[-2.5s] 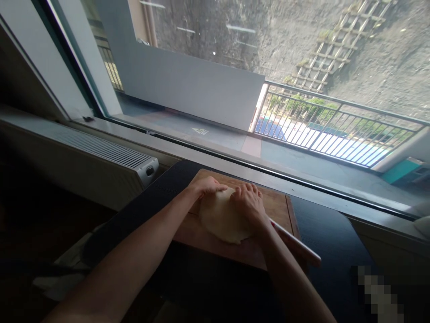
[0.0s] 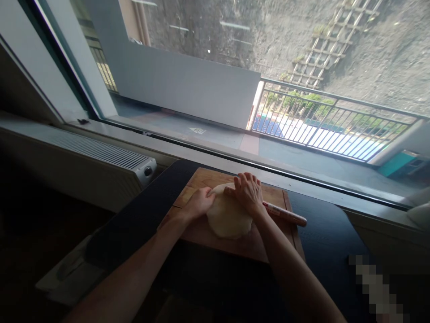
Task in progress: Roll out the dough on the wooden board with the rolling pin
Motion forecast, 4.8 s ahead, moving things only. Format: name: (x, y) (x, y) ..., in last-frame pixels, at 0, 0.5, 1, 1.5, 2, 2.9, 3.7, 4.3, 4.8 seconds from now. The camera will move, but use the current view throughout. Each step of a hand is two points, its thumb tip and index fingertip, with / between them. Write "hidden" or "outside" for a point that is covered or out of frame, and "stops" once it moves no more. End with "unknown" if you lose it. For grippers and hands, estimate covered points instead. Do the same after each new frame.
wooden rolling pin: (266, 207) (267, 208) (271, 215) (277, 224) (273, 227) (300, 235) (274, 217) (271, 211) (270, 210)
left hand: (217, 196)/(217, 199) (214, 193)/(214, 195) (213, 193)/(214, 195) (213, 193)/(215, 196) (213, 193)/(215, 195) (230, 189)/(224, 194) (213, 197)/(211, 200) (209, 200)/(207, 206) (210, 199)/(209, 205)

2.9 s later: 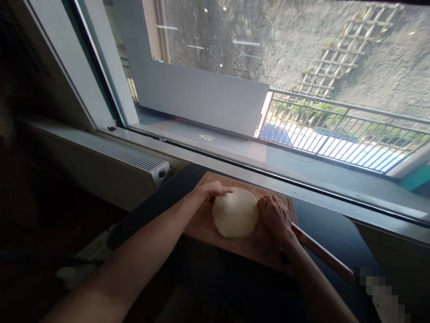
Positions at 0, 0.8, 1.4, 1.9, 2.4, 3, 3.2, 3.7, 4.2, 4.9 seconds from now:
round sheet of dough: (236, 213) (233, 214) (231, 214) (231, 214) (230, 214) (230, 214) (227, 211) (230, 214) (239, 214) (230, 216)
wooden rolling pin: (304, 239) (278, 220) (275, 214) (274, 213) (272, 210) (272, 210) (271, 228) (281, 222) (318, 224) (274, 217)
left hand: (236, 190)/(230, 195) (220, 197)/(218, 200) (216, 200)/(214, 205) (217, 199)/(216, 205) (217, 199)/(216, 204) (218, 199)/(217, 204) (217, 199)/(217, 205) (230, 191)/(224, 195) (230, 196)/(228, 198) (220, 201)/(223, 202)
right hand: (267, 196)/(267, 198) (246, 188)/(246, 188) (245, 184)/(245, 187) (244, 183)/(246, 184) (243, 182)/(244, 185) (242, 184)/(243, 185) (230, 213)/(232, 201) (249, 199)/(253, 192) (290, 189)/(286, 188) (240, 195)/(244, 188)

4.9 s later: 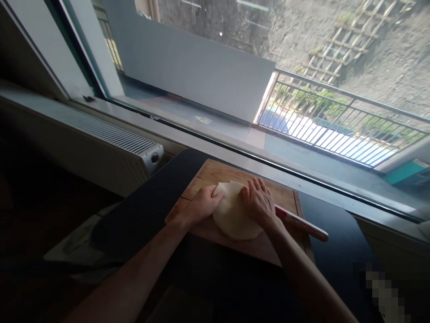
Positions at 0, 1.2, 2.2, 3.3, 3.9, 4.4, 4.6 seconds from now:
round sheet of dough: (236, 212) (237, 213) (239, 214) (245, 213) (235, 213) (237, 213) (238, 211)
wooden rolling pin: (283, 214) (281, 222) (278, 217) (326, 237) (281, 223) (282, 219) (285, 217)
left hand: (225, 195)/(227, 195) (224, 195)/(225, 197) (224, 195)/(225, 197) (235, 196)/(233, 195) (227, 195)/(225, 199) stops
right hand: (247, 189)/(250, 180) (240, 191)/(241, 184) (240, 187)/(238, 183) (293, 195)/(289, 201) (247, 195)/(244, 192) (246, 195)/(245, 190) (250, 195)/(251, 187)

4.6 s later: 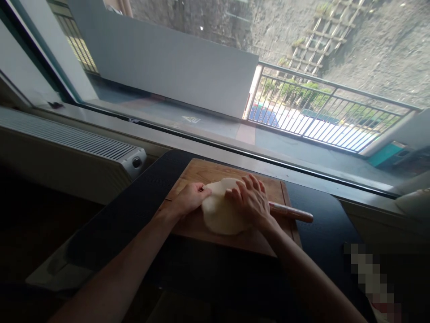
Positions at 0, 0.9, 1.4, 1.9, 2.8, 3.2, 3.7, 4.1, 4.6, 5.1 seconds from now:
round sheet of dough: (225, 207) (227, 208) (227, 208) (223, 207) (216, 205) (222, 205) (240, 196) (261, 186) (224, 210) (223, 209)
wooden rolling pin: (270, 207) (272, 200) (277, 200) (308, 221) (264, 217) (268, 209) (281, 207) (318, 223) (273, 209) (271, 206)
right hand: (236, 190)/(236, 182) (239, 179)/(236, 172) (236, 176)/(237, 173) (277, 202)/(274, 206) (223, 185)/(223, 181) (225, 178)/(227, 175) (244, 178)/(246, 182) (274, 184)/(274, 189) (235, 181)/(237, 185) (233, 185)/(234, 176)

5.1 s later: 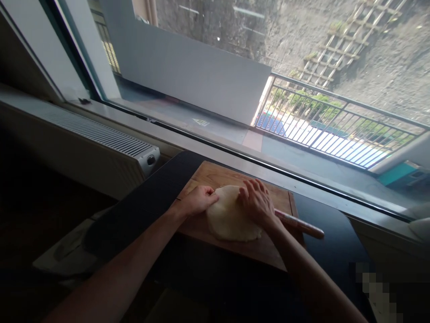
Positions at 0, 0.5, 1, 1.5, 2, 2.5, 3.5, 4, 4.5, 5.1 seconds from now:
round sheet of dough: (232, 214) (230, 214) (230, 214) (230, 213) (229, 214) (232, 216) (265, 209) (235, 210) stops
wooden rolling pin: (281, 216) (281, 228) (280, 233) (277, 227) (276, 226) (276, 219) (328, 246) (276, 206) (276, 205) (274, 210)
left hand: (221, 198)/(218, 201) (221, 198)/(219, 201) (222, 199)/(219, 202) (221, 198)/(219, 201) (221, 198)/(219, 202) (221, 198)/(218, 202) (251, 191)/(247, 193) (222, 197)/(222, 200) stops
right hand: (244, 191)/(244, 183) (240, 210)/(240, 196) (237, 219)/(239, 201) (235, 207)/(236, 192) (232, 206)/(234, 190) (237, 190)/(241, 181) (291, 193)/(288, 198) (243, 178)/(244, 179) (241, 177)/(244, 175) (250, 187)/(249, 193)

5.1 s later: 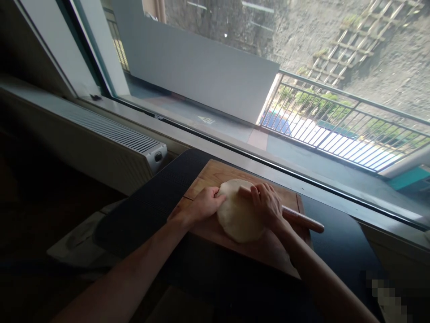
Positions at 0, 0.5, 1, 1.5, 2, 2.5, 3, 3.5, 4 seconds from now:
wooden rolling pin: (282, 211) (279, 202) (279, 203) (282, 213) (284, 219) (280, 225) (281, 222) (281, 221) (294, 227)
left hand: (227, 196)/(227, 200) (228, 197)/(228, 200) (228, 197)/(227, 201) (228, 197)/(227, 201) (228, 197)/(228, 199) (227, 197)/(230, 197) (226, 197)/(229, 198) (227, 197)/(230, 195) (242, 185)/(234, 188)
right hand: (258, 186)/(255, 192) (248, 170)/(247, 166) (247, 174)/(245, 174) (247, 187)/(246, 183) (244, 200)/(244, 189) (237, 201)/(237, 189) (237, 191)/(237, 181) (240, 183)/(241, 175) (262, 183)/(264, 182)

